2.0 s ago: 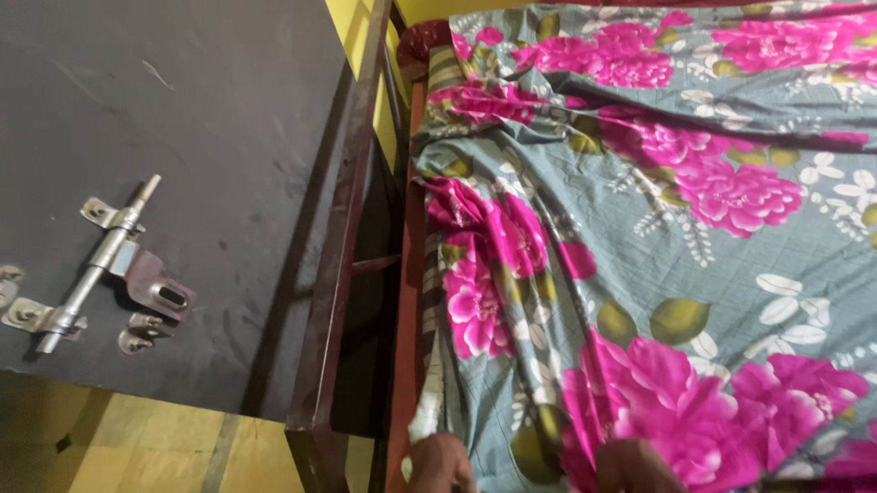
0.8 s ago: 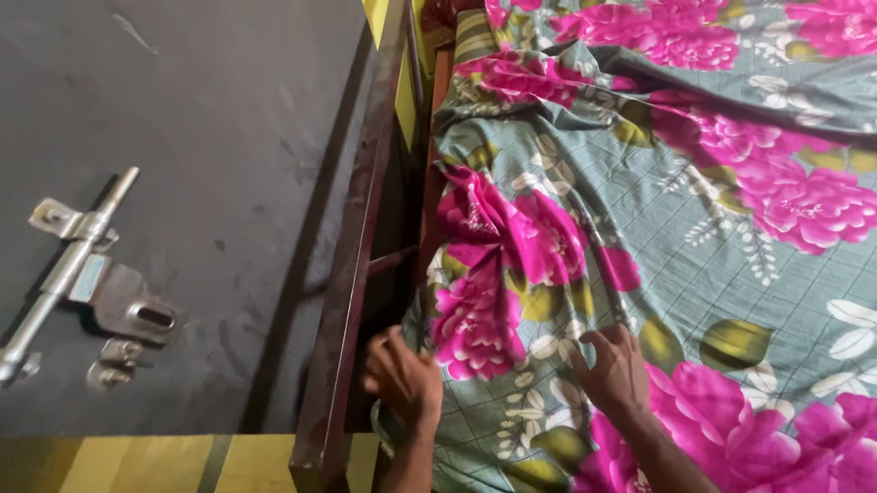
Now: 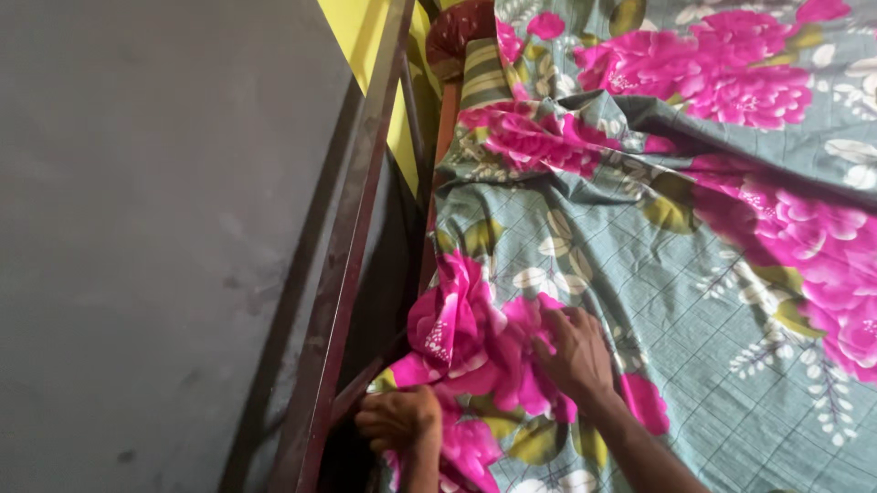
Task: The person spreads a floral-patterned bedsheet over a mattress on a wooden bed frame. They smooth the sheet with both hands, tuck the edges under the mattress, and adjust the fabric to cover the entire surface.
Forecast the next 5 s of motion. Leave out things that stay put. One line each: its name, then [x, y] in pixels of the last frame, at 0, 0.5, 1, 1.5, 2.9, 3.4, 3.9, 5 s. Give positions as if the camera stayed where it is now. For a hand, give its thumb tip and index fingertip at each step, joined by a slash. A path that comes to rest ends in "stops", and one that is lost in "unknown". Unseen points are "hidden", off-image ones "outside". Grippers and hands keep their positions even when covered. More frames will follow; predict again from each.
grey-green bedsheet with pink flowers: [665, 246] [643, 234] [608, 243] [585, 243] [561, 247] [522, 251] [507, 266] [491, 274]
left hand: [412, 385]/[371, 409] [411, 279]/[392, 282] [433, 293]/[420, 278] [424, 307]/[424, 316] [415, 282]/[408, 293] [425, 339]/[415, 332] [416, 338]/[411, 341] [432, 329]/[425, 323]
right hand: [534, 342]/[546, 314] [544, 292]/[548, 289] [475, 321]/[483, 279] [467, 342]/[477, 281] [425, 293]/[427, 262] [399, 310]/[408, 303] [399, 335]/[413, 311] [409, 327]/[427, 315]

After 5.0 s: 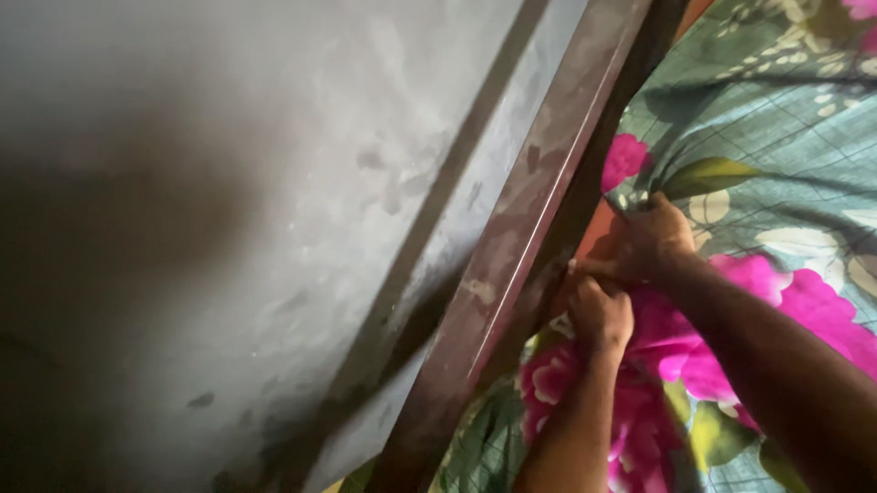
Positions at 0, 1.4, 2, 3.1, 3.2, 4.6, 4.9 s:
grey-green bedsheet with pink flowers: [754, 233] [716, 271] [757, 257] [734, 284] [741, 273] outside outside
left hand: [609, 278]/[597, 263] [667, 355]/[625, 342] [660, 401]/[637, 378] [592, 447]/[566, 424] [566, 443]/[552, 433] outside/[608, 440] outside/[611, 433]
right hand: [584, 272]/[609, 257] [601, 322]/[612, 303] [597, 341]/[603, 320] [561, 464]/[560, 420] [555, 460]/[551, 434] outside outside

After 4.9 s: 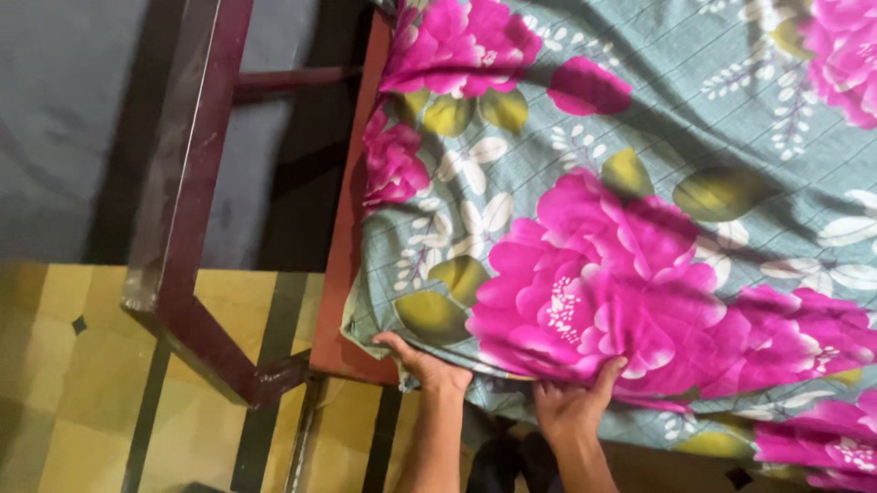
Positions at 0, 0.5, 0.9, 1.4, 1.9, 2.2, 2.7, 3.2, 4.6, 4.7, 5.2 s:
grey-green bedsheet with pink flowers: [630, 205] [636, 216] [639, 211] [613, 227] [569, 249] [573, 259] [603, 252] [640, 251] [747, 289] [754, 280] [794, 287]
left hand: [373, 344]/[421, 306] [393, 336]/[427, 358] [398, 367]/[437, 323] [435, 367]/[470, 351] [436, 331]/[472, 307] [453, 331]/[493, 306] [415, 328]/[455, 302] [484, 362]/[470, 383] [642, 394]/[657, 381] [660, 398]/[670, 384] [858, 449]/[822, 447]
right hand: [629, 366]/[579, 357] [637, 365]/[594, 348] [653, 412]/[593, 338] [636, 407]/[589, 333] [598, 368]/[555, 352] [641, 363]/[586, 312] [659, 346]/[604, 340] [750, 409]/[712, 418] outside/[844, 458] outside/[864, 445] outside

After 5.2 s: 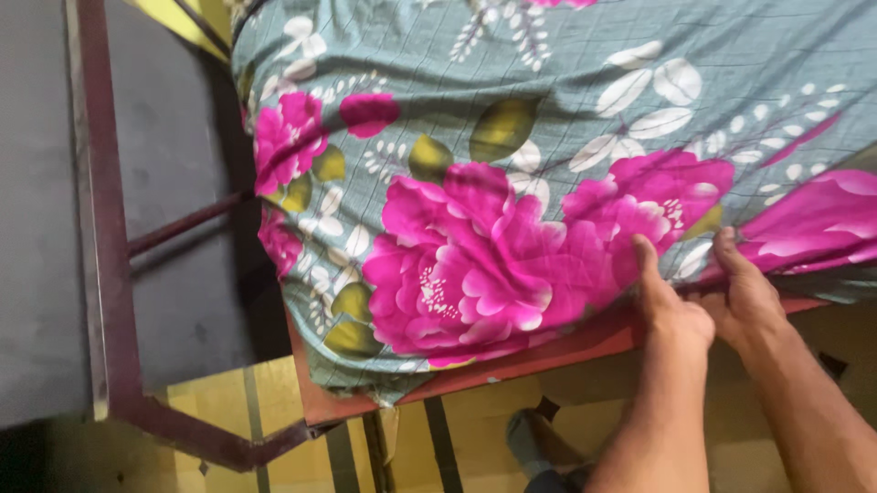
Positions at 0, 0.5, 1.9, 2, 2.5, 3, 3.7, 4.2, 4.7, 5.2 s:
grey-green bedsheet with pink flowers: [528, 164] [556, 145] [619, 120] [630, 117] [625, 103] [654, 49] outside outside outside outside
left hand: [634, 243]/[655, 251] [632, 265]/[633, 273] [720, 260]/[712, 269] [716, 264]/[719, 266] [740, 250]/[732, 279] [838, 209]/[814, 221] outside [875, 174]/outside outside outside
right hand: [726, 229]/[703, 236] [858, 182]/[823, 210] outside outside outside/[851, 186] outside outside outside outside outside

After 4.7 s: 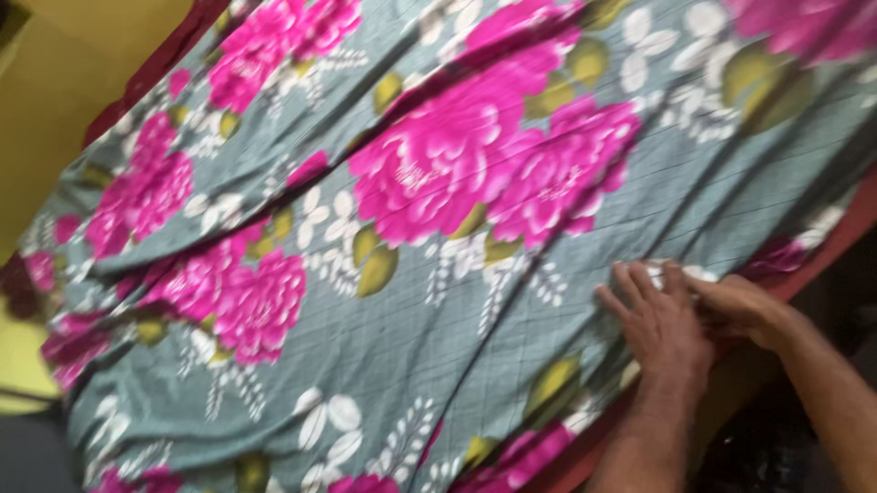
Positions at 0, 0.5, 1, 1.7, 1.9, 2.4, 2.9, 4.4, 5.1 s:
grey-green bedsheet with pink flowers: [391, 240] [406, 198] [435, 185] [474, 177] [468, 182] [351, 233] [313, 272] [282, 281] [310, 320]
left hand: [693, 323]/[659, 258] [641, 291]/[633, 265] [696, 312]/[658, 260] [731, 327]/[728, 247] [716, 359]/[720, 274] [484, 345]/[445, 299] [366, 420]/[315, 354] [375, 430]/[323, 363] [370, 412]/[324, 345]
right hand: [677, 272]/[677, 296] [673, 197]/[726, 230] [682, 221]/[702, 243] [738, 233]/[757, 250] [727, 260]/[788, 280] [482, 297]/[521, 220] [413, 363]/[408, 265] [440, 354]/[432, 267] [439, 345]/[432, 252]

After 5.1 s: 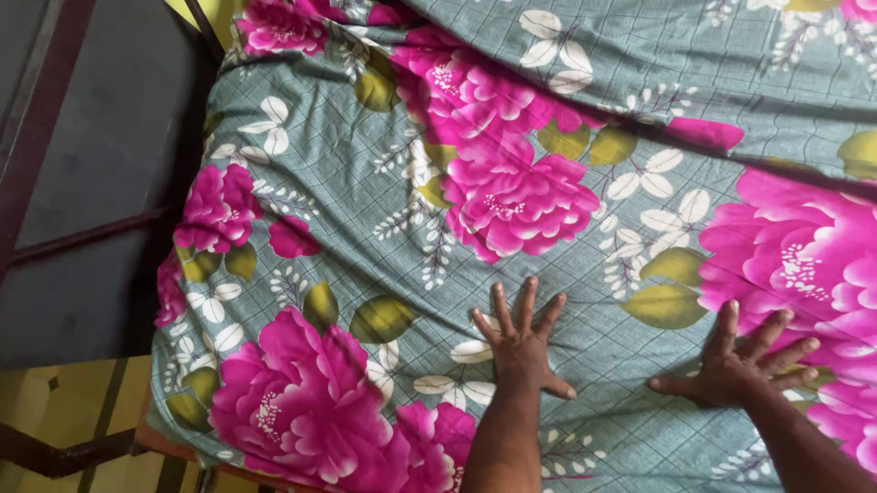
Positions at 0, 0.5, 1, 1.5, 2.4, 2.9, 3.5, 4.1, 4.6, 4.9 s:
grey-green bedsheet with pink flowers: [534, 233] [519, 269] [511, 275] [505, 285] [452, 323] [408, 263] [385, 180] [419, 117] [413, 74] [401, 52]
left hand: [566, 396]/[559, 291] [561, 409]/[553, 302] [558, 416]/[548, 309] [568, 416]/[551, 314] [472, 375]/[437, 296] [384, 307]/[354, 238] [323, 230]/[293, 167] [347, 181]/[315, 120] [368, 160]/[338, 110] [369, 164]/[342, 113]
right hand: [657, 382]/[734, 299] [655, 392]/[729, 313] [655, 400]/[719, 316] [653, 396]/[725, 322] [472, 358]/[490, 256] [424, 348]/[441, 241] [438, 349]/[458, 264] [485, 236]/[485, 210] [448, 167]/[459, 137] [374, 69]/[387, 31]

